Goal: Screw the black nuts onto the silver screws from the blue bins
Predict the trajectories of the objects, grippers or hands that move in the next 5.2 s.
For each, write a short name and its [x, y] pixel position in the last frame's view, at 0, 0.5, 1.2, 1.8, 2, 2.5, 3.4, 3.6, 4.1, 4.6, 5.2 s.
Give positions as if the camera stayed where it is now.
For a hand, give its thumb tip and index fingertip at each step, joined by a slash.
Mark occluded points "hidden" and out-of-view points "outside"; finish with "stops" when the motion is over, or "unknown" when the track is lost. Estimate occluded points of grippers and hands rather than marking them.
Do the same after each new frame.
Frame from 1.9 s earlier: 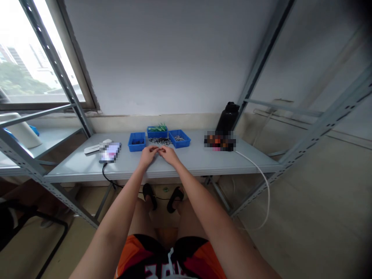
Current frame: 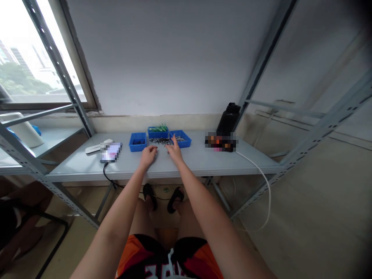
right hand: [167, 145]/[171, 135] [187, 146]/[188, 139] [167, 146]/[167, 146] [164, 148]/[161, 147] [162, 150]/[158, 150] [163, 150]/[159, 150] [165, 151]/[163, 152] [168, 149]/[167, 150] [162, 150]/[161, 151] stops

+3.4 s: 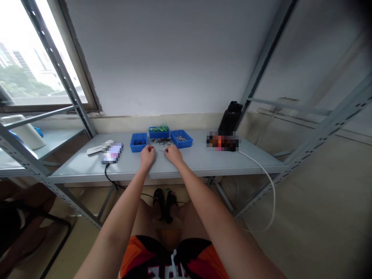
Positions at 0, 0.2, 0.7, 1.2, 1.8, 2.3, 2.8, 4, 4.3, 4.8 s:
left hand: [152, 150]/[154, 148] [152, 149]/[154, 148] [154, 150]/[156, 148] [156, 149]/[156, 150] stops

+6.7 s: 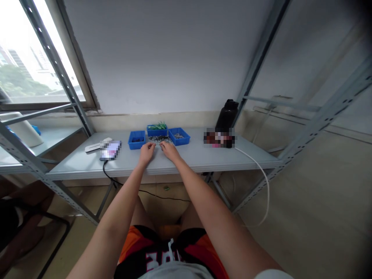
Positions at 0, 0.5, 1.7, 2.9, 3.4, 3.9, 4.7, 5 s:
right hand: [161, 145]/[159, 146] [159, 147]/[156, 146] [162, 144]/[159, 144] [172, 140]/[175, 132] [166, 147]/[164, 144] [165, 147]/[163, 145] [169, 146]/[165, 146] [169, 146]/[167, 145]

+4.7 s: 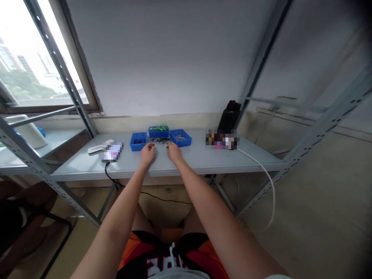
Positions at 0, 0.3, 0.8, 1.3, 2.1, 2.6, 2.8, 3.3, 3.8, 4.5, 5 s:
left hand: [153, 147]/[155, 145] [153, 147]/[155, 145] [155, 148]/[158, 147] [158, 150]/[160, 150] [155, 145]/[156, 146] [159, 148]/[161, 150] [159, 149]/[160, 150] [157, 149]/[158, 149] [157, 147]/[159, 148] stops
right hand: [170, 148]/[166, 147] [171, 148]/[169, 146] [166, 148]/[161, 146] [162, 148]/[159, 147] [162, 147]/[161, 148] [161, 149]/[159, 150] [162, 148]/[158, 145] [162, 149]/[159, 147] stops

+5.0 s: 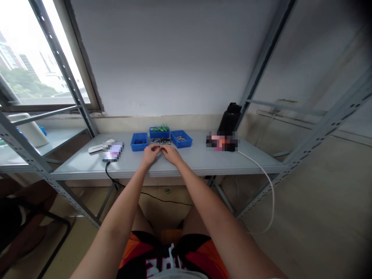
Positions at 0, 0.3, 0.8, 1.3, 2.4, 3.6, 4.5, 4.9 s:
small black fasteners: [159, 149] [159, 148] [157, 146] [157, 147] [145, 140] hidden hidden hidden
left hand: [160, 149]/[161, 147] [159, 149]/[161, 149] [159, 147]/[160, 148] [158, 147]/[159, 148] [148, 139]/[149, 139] [157, 148]/[159, 147] [159, 148]/[161, 149] [161, 147]/[162, 147]

